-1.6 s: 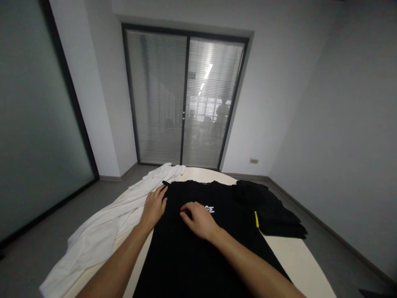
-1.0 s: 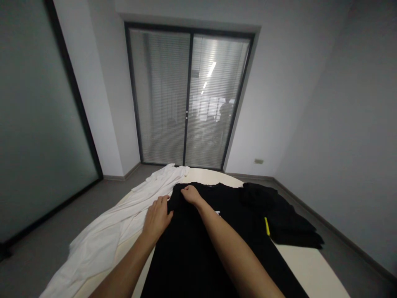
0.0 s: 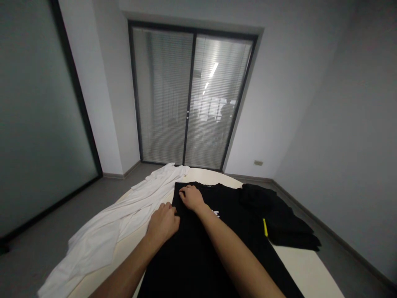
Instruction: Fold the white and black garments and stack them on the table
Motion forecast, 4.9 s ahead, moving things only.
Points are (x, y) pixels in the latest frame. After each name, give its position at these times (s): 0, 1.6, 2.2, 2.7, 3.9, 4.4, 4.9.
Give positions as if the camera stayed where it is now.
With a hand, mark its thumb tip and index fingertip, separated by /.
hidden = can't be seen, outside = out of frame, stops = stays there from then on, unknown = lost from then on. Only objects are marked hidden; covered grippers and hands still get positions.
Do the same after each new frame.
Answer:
black printed sleeveless shirt: (212, 238) hidden (215, 247) (212, 247) (205, 242) stops
left hand: (173, 215)/(175, 215) (191, 227)/(192, 213) (196, 233)/(196, 215) (196, 231)/(195, 214) (177, 195)/(179, 188) (178, 193)/(184, 180) (184, 197)/(183, 183)

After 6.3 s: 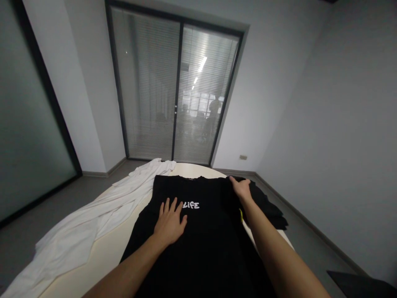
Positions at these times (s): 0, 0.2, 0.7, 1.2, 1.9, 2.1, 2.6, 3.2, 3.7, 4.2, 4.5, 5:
black printed sleeveless shirt: hidden (192, 232) (192, 231) (192, 231) (190, 232) (188, 234) (188, 235) (190, 236) (189, 235) (191, 232) (196, 233) (204, 235)
left hand: (185, 216)/(182, 202) (185, 216)/(182, 202) (185, 216)/(182, 203) (185, 215)/(183, 203) (178, 208)/(175, 198) (160, 203)/(157, 197) (155, 202)/(154, 195) (155, 202)/(152, 196) (155, 206)/(151, 202) (160, 216)/(155, 215) (171, 214)/(168, 211) (186, 228)/(186, 221)

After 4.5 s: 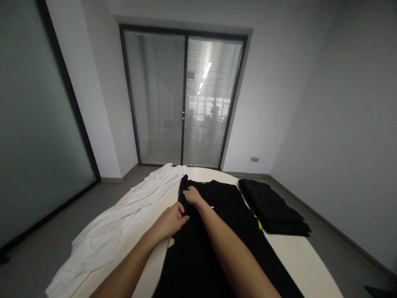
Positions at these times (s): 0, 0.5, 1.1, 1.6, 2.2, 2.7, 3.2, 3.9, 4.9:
black printed sleeveless shirt: (212, 237) (220, 239) (221, 239) (218, 231) (217, 238) (219, 243) (219, 244) (221, 244) (224, 244)
left hand: (187, 217)/(184, 214) (203, 231)/(202, 224) (205, 242)/(202, 219) (198, 218)/(196, 204) (185, 252)/(181, 247) (194, 243)/(194, 230) (195, 267)/(196, 249) outside/(211, 277) (194, 215)/(194, 212)
right hand: (184, 193)/(184, 194) (202, 193)/(200, 190) (202, 202)/(207, 195) unknown

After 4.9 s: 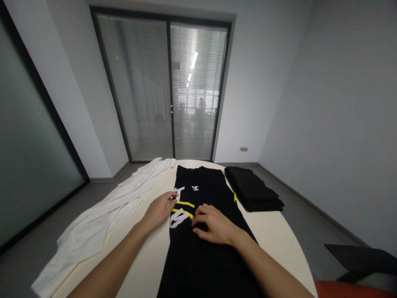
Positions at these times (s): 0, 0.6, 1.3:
left hand: (179, 201)/(180, 199) (175, 208)/(178, 202) (177, 211)/(178, 201)
right hand: (194, 234)/(192, 229) outside outside

